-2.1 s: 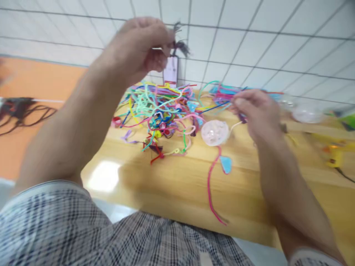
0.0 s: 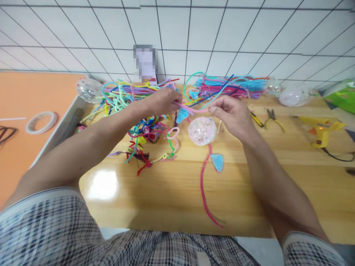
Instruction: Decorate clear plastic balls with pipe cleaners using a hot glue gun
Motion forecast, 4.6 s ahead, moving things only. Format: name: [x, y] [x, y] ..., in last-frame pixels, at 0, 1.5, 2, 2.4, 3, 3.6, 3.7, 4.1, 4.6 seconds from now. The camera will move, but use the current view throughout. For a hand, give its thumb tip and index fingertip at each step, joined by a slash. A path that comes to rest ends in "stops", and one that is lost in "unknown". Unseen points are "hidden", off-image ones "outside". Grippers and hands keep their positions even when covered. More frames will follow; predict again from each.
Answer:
pink pipe cleaner decoration with blue triangle and tassel: [185, 111] [201, 80] [198, 76] [201, 79] [209, 105] [204, 118] [202, 119] [201, 103] [197, 107]
left hand: [177, 106]/[178, 108] [201, 80]/[192, 84] [197, 79]/[192, 83] [203, 85]/[194, 87] [204, 104]/[202, 104] [197, 117]/[201, 115] [198, 114]/[201, 112] [208, 110]/[198, 109] [200, 116]/[193, 114]
right hand: [207, 107]/[210, 110] [205, 77]/[211, 82] [211, 74]/[215, 70] [202, 78]/[203, 86] [206, 103]/[208, 97] [199, 119]/[203, 116] [196, 118]/[202, 114] [203, 100]/[206, 110] [196, 108]/[206, 116]

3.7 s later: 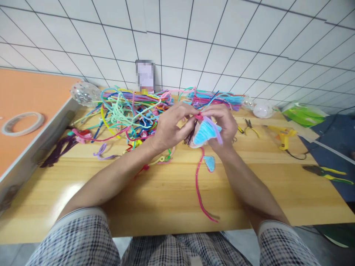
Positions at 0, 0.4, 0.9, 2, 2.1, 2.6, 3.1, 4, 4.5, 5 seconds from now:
pink pipe cleaner decoration with blue triangle and tassel: [201, 122] [200, 109] [196, 112] [195, 111] [196, 111] [195, 111] [193, 109] [196, 112] [202, 129] [201, 128]
yellow hot glue gun: [284, 136] [284, 136] [284, 136] [284, 136] [284, 136] [284, 136] [284, 136] [284, 136] [286, 130] [287, 125]
left hand: [197, 118]/[199, 117] [205, 115]/[195, 115] [197, 120]/[191, 119] [194, 116]/[189, 116] [194, 116]/[190, 116] [196, 115]/[193, 119] [199, 115]/[193, 118] [198, 116]/[193, 119] [208, 135]/[204, 137] [209, 133]/[202, 134]
right hand: [196, 121]/[199, 118] [202, 107]/[202, 116] [197, 113]/[201, 120] [195, 116]/[201, 119] [193, 117]/[201, 119] [197, 115]/[200, 113] [200, 115]/[196, 116] [244, 117]/[248, 118] unknown

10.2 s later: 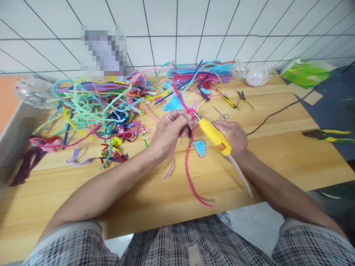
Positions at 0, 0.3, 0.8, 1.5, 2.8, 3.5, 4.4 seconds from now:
pink pipe cleaner decoration with blue triangle and tassel: [187, 110] [187, 110] [187, 110] [187, 110] [187, 107] [187, 110] [198, 114]
yellow hot glue gun: [215, 137] [214, 136] [214, 135] [215, 136] [281, 95] stops
left hand: [193, 116]/[190, 120] [192, 116]/[189, 119] [194, 117]/[189, 120] [194, 115]/[189, 119] [193, 111]/[187, 115] [192, 115]/[187, 118] [190, 124]/[184, 125]
right hand: [216, 139]/[212, 124] [216, 140]/[211, 124] [216, 140]/[212, 124] [216, 139]/[212, 124] [263, 98]/[279, 107] [195, 105]/[195, 107] [190, 111]/[200, 113]

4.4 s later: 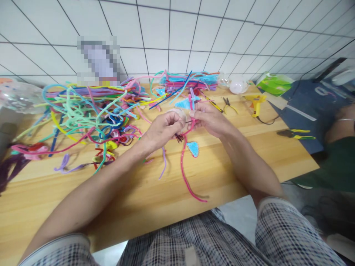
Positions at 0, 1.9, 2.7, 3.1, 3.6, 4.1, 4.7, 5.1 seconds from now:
pink pipe cleaner decoration with blue triangle and tassel: [191, 117] [187, 105] [196, 74] [198, 76] [204, 69] [211, 36] [181, 63] [177, 73]
tangled pile of colorful pipe cleaners: [95, 116] [95, 116] [95, 116] [95, 116] [95, 116] [88, 112] [104, 109] [104, 110]
left hand: [184, 126]/[179, 127] [62, 132]/[61, 128] [158, 131]/[157, 130] [149, 120]/[146, 132] [144, 105]/[137, 89] [123, 86]/[125, 80] [101, 87]/[108, 86] [106, 91]/[111, 90]
right hand: [184, 114]/[193, 116] [189, 100]/[199, 103] [196, 63]/[203, 79] [200, 61]/[209, 72] [201, 64]/[207, 71] [215, 37]/[215, 35] [184, 60]/[186, 64] [177, 69]/[183, 74]

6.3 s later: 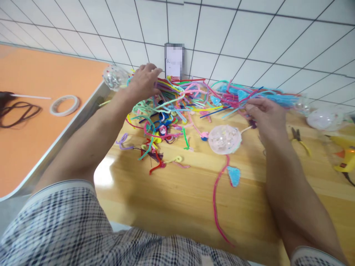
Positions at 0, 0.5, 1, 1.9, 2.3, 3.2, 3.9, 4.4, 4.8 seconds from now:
tangled pile of colorful pipe cleaners: [157, 103] [154, 103] [153, 102] [154, 104] [156, 105] [148, 110] [139, 113] [145, 109] [146, 108]
short twisted lilac pipe cleaner: [123, 142] [123, 142] [123, 142] [123, 142] [123, 142] hidden [184, 144] [182, 144] [180, 144]
left hand: [162, 89]/[162, 73] [154, 126]/[152, 128] [159, 118]/[162, 111] [152, 113]/[155, 108] [156, 119]/[159, 111] [150, 139]/[155, 134] [145, 118]/[149, 119] [145, 127]/[150, 125] [142, 142]/[139, 143]
right hand: [245, 108]/[246, 104] [244, 108]/[244, 104] [242, 109]/[241, 104] [242, 109]/[239, 105] [242, 108]/[239, 103] [172, 143]/[167, 142] [182, 136]/[173, 137] unknown

